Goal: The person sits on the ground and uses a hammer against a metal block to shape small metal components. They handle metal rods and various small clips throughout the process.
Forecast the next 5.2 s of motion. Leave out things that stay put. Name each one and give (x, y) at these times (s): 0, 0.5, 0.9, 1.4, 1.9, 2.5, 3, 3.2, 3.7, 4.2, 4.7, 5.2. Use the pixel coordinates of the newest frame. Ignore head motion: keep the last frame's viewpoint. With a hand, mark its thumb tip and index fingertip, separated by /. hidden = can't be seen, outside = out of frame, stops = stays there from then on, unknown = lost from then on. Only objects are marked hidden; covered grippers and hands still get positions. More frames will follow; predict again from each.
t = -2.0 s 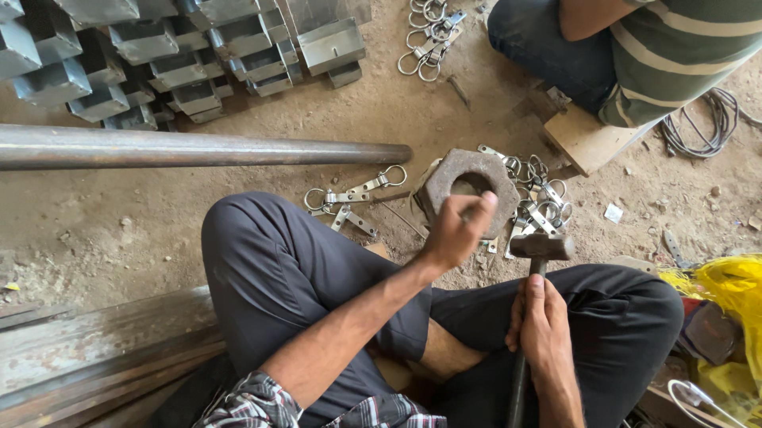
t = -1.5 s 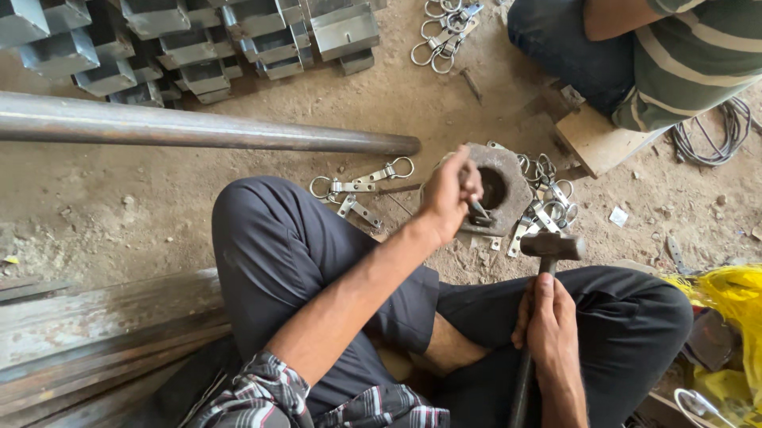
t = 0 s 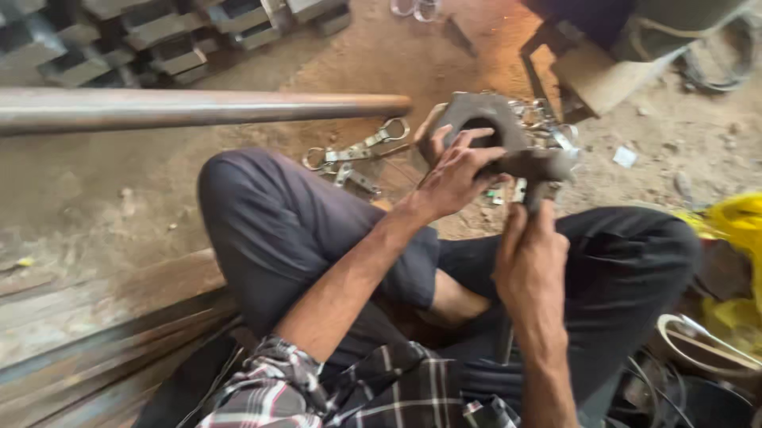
ball-peen hammer: (530, 208) (544, 212) (666, 218) (726, 239) (730, 237) (561, 206) (600, 268) (599, 263) (603, 265) (507, 222) (518, 220) (557, 230)
steel chisel: (513, 166) (509, 162) (511, 156) (505, 163) (502, 164) (500, 162) (485, 161) (470, 158) (464, 158) (470, 167) (456, 165) (441, 166)
left hand: (506, 183)/(504, 154) (509, 181)/(509, 156) (512, 175)/(510, 150) (508, 181)/(506, 156) (504, 181)/(500, 155) (505, 182)/(501, 159) (501, 145)/(498, 171) (485, 136)/(480, 171) (476, 132)/(479, 161) (471, 121)/(496, 113) (444, 114)/(454, 113) (423, 136)/(430, 116)
right hand: (526, 203)/(531, 208) (531, 203)/(534, 200) (635, 217)/(622, 223) (656, 233)/(645, 236) (640, 234)/(634, 233) (515, 197)/(529, 202) (605, 258)/(576, 266) (607, 261)/(574, 267) (612, 261)/(578, 265) (516, 211)/(492, 220) (525, 211)/(501, 218) (564, 225)/(536, 244)

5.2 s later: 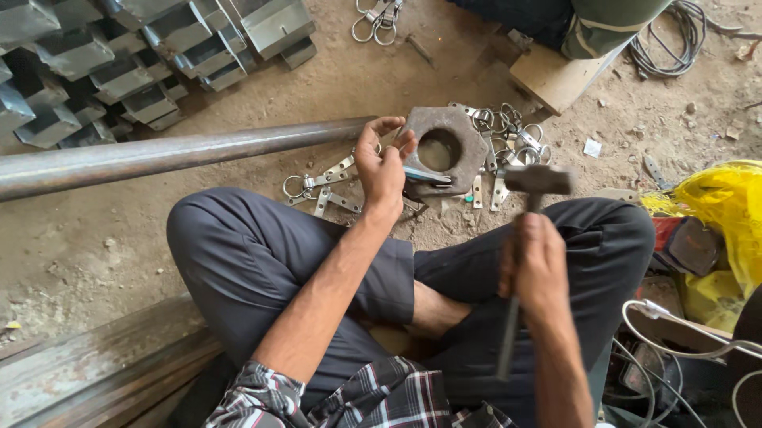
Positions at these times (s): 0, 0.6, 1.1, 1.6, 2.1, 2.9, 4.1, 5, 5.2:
ball-peen hammer: (530, 220) (602, 239) (605, 243) (601, 243) (599, 240) (602, 234) (600, 237) (550, 207) (515, 199)
steel chisel: (417, 171) (524, 362) hidden hidden hidden hidden hidden (439, 397) (439, 397)
small bent metal clip: (439, 183) (439, 183) (439, 183) (439, 183) (444, 179) (446, 158) (446, 164) (453, 156) (458, 161)
left hand: (395, 146)/(399, 125) (504, 319)/(511, 337) (484, 424)/(497, 415) (471, 329)/(469, 319) (449, 191)/(447, 169) (452, 167)/(453, 147) (452, 169)/(447, 155) (453, 188)/(455, 148) (457, 196)/(456, 162)
right hand: (536, 214)/(513, 235) (618, 227)/(586, 243) (620, 236)/(586, 250) (614, 232)/(582, 246) (614, 235)/(583, 247) (619, 228)/(589, 244) (616, 231)/(586, 246) (543, 206)/(534, 225) (505, 200)/(506, 211)

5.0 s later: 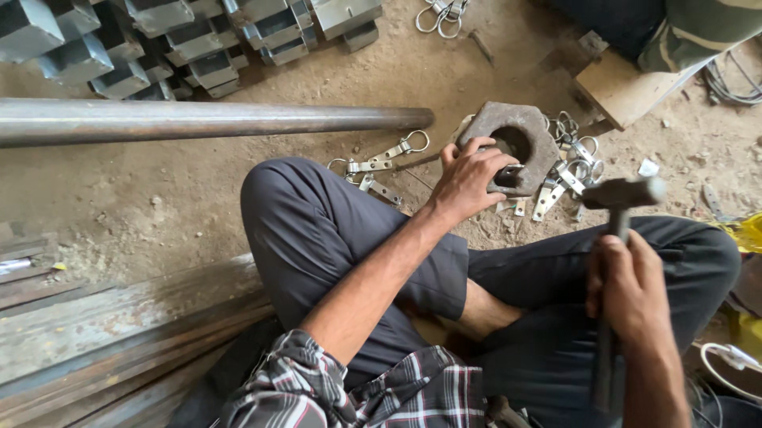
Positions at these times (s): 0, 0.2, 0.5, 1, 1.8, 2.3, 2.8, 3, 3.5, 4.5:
ball-peen hammer: (617, 235) (579, 222) (557, 201) (540, 200) (610, 175) (635, 153) (642, 147) (569, 195) (581, 193) (583, 182)
left hand: (505, 201)/(514, 162) (508, 210)/(513, 177) (511, 210)/(519, 178) (517, 205)/(523, 173) (514, 205)/(518, 172) (512, 203)/(515, 170) (508, 199)/(509, 167) stops
right hand: (609, 233)/(595, 251) (570, 221)/(567, 233) (548, 205)/(556, 213) (535, 202)/(539, 216) (603, 187)/(593, 201) (616, 175)/(600, 191) (627, 174)/(609, 193) (558, 177)/(559, 187) (577, 177)/(571, 194) (579, 186)/(575, 204)

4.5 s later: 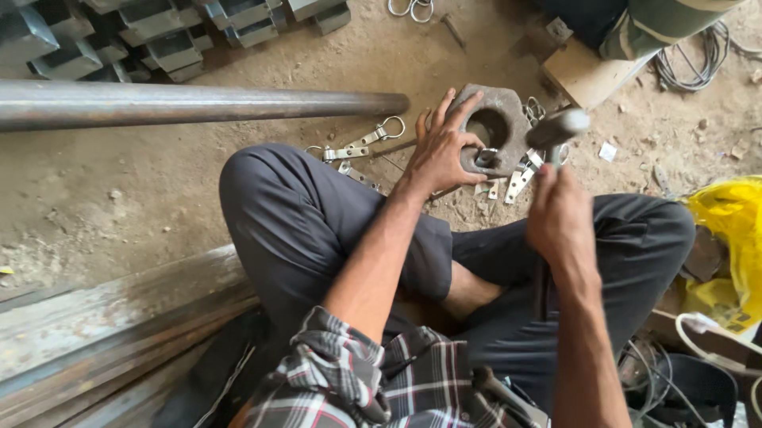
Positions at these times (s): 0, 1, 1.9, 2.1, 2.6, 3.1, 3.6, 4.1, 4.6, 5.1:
ball-peen hammer: (550, 170) (566, 208) (509, 173) (516, 167) stops
small bent metal clip: (487, 155) (482, 164) (475, 145) (483, 138) (498, 167) (493, 172) (496, 176) (501, 176) (505, 172) (496, 175)
left hand: (481, 185)/(478, 157) (484, 189)/(476, 160) (474, 150)/(476, 138) (480, 155)/(486, 131) (490, 182)/(498, 158) (492, 183)/(496, 162) (494, 185)/(496, 169) (499, 191)/(504, 168) (498, 184)/(503, 160) (490, 174)/(492, 165)
right hand: (546, 173)/(542, 192) (554, 198)/(537, 216) (489, 180)/(501, 165) (511, 169)/(515, 149) (485, 196)/(512, 138) (490, 194)/(501, 163) (496, 193)/(504, 173) (488, 195)/(504, 161) (492, 192)/(509, 168) (484, 176)/(485, 173)

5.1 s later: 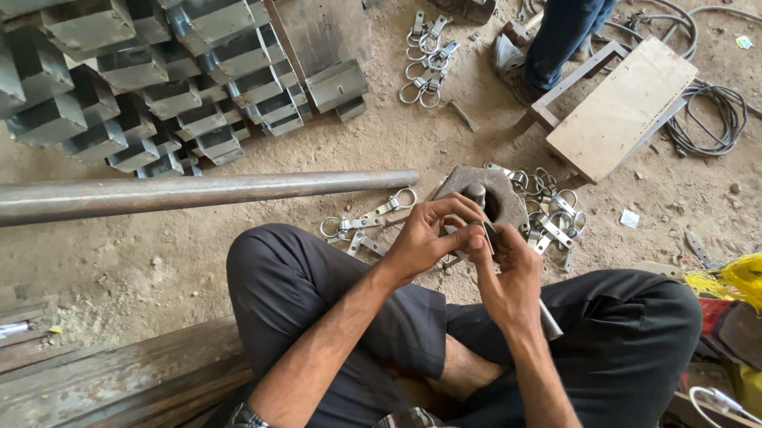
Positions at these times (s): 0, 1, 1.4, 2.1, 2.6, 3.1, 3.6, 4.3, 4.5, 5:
ball-peen hammer: (498, 240) (481, 213) (475, 216) (470, 216) (497, 227) (483, 234) (474, 238) stops
small bent metal clip: (486, 235) (437, 190) (439, 190) (440, 191) (419, 180) (450, 205) (466, 210) (473, 217) (477, 219) (474, 225)
left hand: (478, 235)/(480, 226) (430, 194)/(428, 193) (433, 195)/(430, 196) (433, 195)/(429, 193) (420, 182)/(417, 177) (446, 202)/(447, 194) (465, 221)/(468, 204) (472, 231)/(478, 211) (471, 229)/(477, 210) (455, 216)/(468, 211)
right hand: (473, 237)/(479, 232) (476, 245)/(488, 203) (472, 248)/(483, 205) (468, 246)/(476, 203) (494, 254)/(504, 219) (483, 254)/(487, 231) (486, 238)/(503, 199) (476, 241)/(476, 222) (484, 236)/(479, 224) (486, 234)/(476, 230)

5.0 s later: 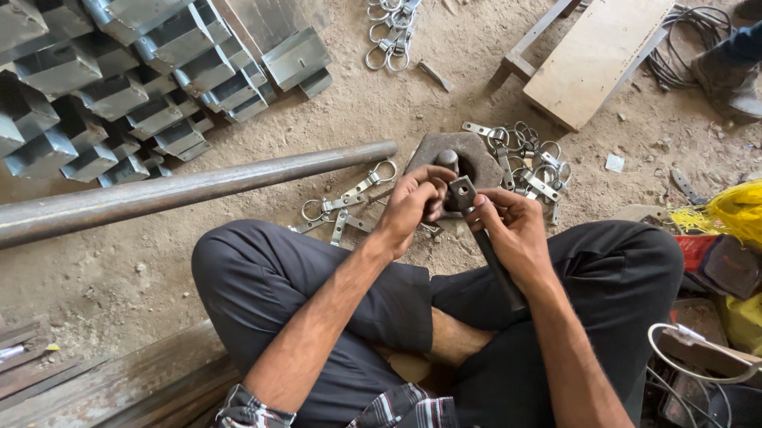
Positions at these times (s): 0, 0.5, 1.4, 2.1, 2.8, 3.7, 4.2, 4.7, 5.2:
ball-peen hammer: (464, 204) (464, 204) (458, 186) (447, 194) (464, 205) (472, 206) (472, 206) (472, 206) (463, 211)
small bent metal clip: (461, 193) (458, 183) (420, 176) (413, 165) (401, 155) (440, 175) (483, 194) (486, 191) (430, 181)
left hand: (443, 186)/(455, 178) (452, 191)/(454, 182) (382, 158)/(385, 142) (409, 168)/(402, 157) (392, 158)/(401, 165) (444, 183)/(439, 182) (463, 204)/(465, 194) (474, 206)/(472, 202) (422, 190)/(417, 181)
right hand: (476, 200)/(466, 197) (471, 200)/(471, 189) (458, 219)/(463, 172) (444, 221)/(450, 177) (465, 220)/(469, 194) (483, 210)/(481, 206) (485, 210)/(488, 198) (490, 203)/(491, 199) (454, 239)/(468, 213)

